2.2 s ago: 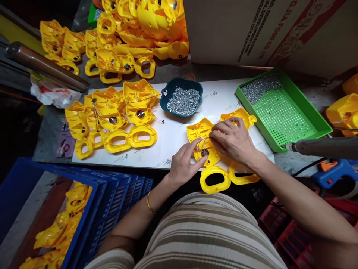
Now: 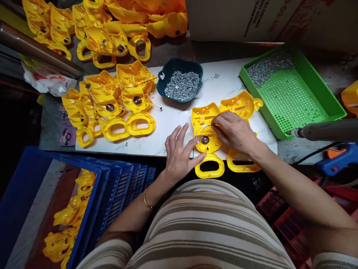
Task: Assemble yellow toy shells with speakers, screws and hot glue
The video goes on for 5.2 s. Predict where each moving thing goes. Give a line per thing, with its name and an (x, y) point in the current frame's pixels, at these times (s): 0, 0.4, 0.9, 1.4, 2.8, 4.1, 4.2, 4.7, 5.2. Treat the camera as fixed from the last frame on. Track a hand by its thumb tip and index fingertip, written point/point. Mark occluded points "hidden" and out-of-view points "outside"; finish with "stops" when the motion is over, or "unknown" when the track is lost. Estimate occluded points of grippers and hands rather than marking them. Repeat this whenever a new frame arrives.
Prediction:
gray electric screwdriver: (331, 132) (331, 132) (331, 132) (331, 132) (331, 132) (331, 132) (331, 132) hidden outside
left hand: (204, 154)/(198, 140) (204, 154)/(202, 143) (200, 155)/(201, 146) (196, 145)/(199, 144) (210, 127)/(209, 124) (209, 126)/(209, 124) stops
right hand: (214, 126)/(213, 129) (215, 126)/(213, 129) (214, 126)/(213, 129) (216, 127)/(213, 130) (216, 129)/(212, 123) (290, 163)/(317, 138) (327, 164)/outside outside outside

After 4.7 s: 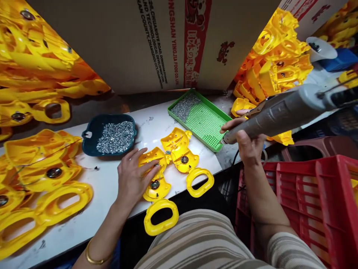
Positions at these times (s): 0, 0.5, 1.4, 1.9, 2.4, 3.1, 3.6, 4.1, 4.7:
yellow toy shell with ring handle and speaker: (156, 187) (158, 186) (157, 186) (158, 187) (154, 191) (153, 191) (152, 192) (151, 194) (146, 195)
gray electric screwdriver: (277, 114) (266, 104) (263, 110) (231, 137) (177, 147) (181, 143) (177, 142) (173, 140) (240, 130)
left hand: (157, 165)/(159, 162) (158, 165)/(158, 162) (158, 165)/(157, 162) (160, 166)/(161, 163) (161, 167)/(161, 164) (161, 167)/(162, 164) (161, 167)/(162, 164) (161, 167)/(161, 164) (176, 156)/(170, 147)
right hand: (235, 133)/(233, 123) (226, 118)/(229, 110) (229, 116)/(230, 113) (224, 142)/(216, 146) (144, 168)/(140, 155) (144, 169)/(144, 153) unknown

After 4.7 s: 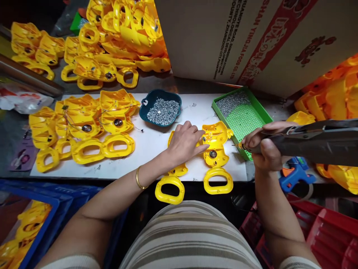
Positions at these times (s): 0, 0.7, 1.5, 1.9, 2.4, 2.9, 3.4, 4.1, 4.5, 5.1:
gray electric screwdriver: (310, 143) (320, 157) (310, 179) stops
left hand: (207, 145)/(203, 135) (209, 136)/(212, 130) (208, 138)/(208, 135) (209, 140)/(214, 136) (206, 139)/(211, 135) (206, 136)/(210, 132) (209, 140)/(210, 130) (208, 142)/(211, 129) (206, 142)/(213, 124) (204, 142)/(211, 124)
right hand: (262, 140)/(267, 128) (304, 172)/(264, 135) (218, 139)/(215, 135) (215, 131)/(212, 131) (218, 135)/(210, 130) (221, 138)/(217, 136) (215, 149)/(215, 151) (214, 140)/(209, 140) (208, 135)/(207, 137) (213, 132)/(216, 138)

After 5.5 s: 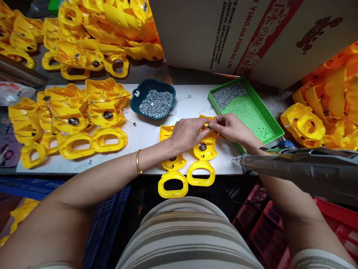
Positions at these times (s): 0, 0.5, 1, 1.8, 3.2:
gray electric screwdriver: (305, 169) (305, 169) (305, 169) (305, 169) outside
right hand: (209, 125)/(213, 131) (224, 120)/(221, 124) (223, 131)/(216, 127) (219, 133)/(213, 131) (294, 124)/(299, 114)

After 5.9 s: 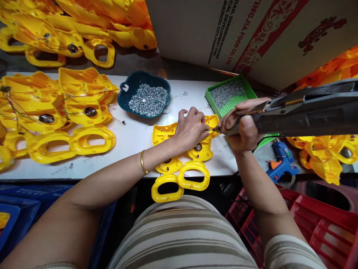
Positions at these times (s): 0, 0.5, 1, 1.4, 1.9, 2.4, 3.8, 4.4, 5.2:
yellow toy shell with ring handle and speaker: (167, 164) (167, 164) (167, 164) (166, 163) (176, 156) (183, 157) (177, 153) stops
yellow toy shell with ring handle and speaker: (199, 150) (199, 150) (199, 151) (207, 153) stops
gray electric screwdriver: (296, 116) (290, 108) (319, 110) (302, 149) (310, 157) (324, 184) (288, 182) (324, 220) (304, 208)
left hand: (207, 132)/(207, 132) (208, 132)/(207, 133) (208, 132)/(207, 130) (182, 168)/(187, 141) (191, 162)/(196, 141) (195, 160)/(196, 137) (161, 108)/(163, 109) (204, 173)/(207, 170) (206, 173)/(206, 171)
right hand: (244, 118)/(240, 109) (231, 115)/(228, 117) (229, 126)/(238, 103) (255, 150)/(257, 133) (250, 156)/(256, 139) (266, 172)/(268, 154) (263, 175)/(269, 157) (315, 229)/(292, 189) (278, 210)/(267, 185)

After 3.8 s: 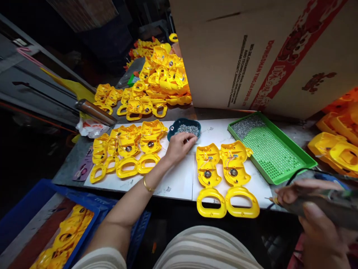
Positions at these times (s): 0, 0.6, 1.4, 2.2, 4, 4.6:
gray electric screwdriver: (327, 207) (333, 216) (317, 209) (333, 189) (289, 194) (298, 199)
left hand: (198, 139)/(198, 140) (236, 196)/(239, 195) (237, 197)/(237, 196) (250, 228)/(252, 195) (190, 136)/(191, 135) (197, 139)/(198, 137)
right hand: (297, 198)/(299, 180) (326, 222)/(306, 196) (298, 213)/(286, 193) (280, 182)/(276, 167) (331, 228)/(290, 189) (303, 205)/(287, 182)

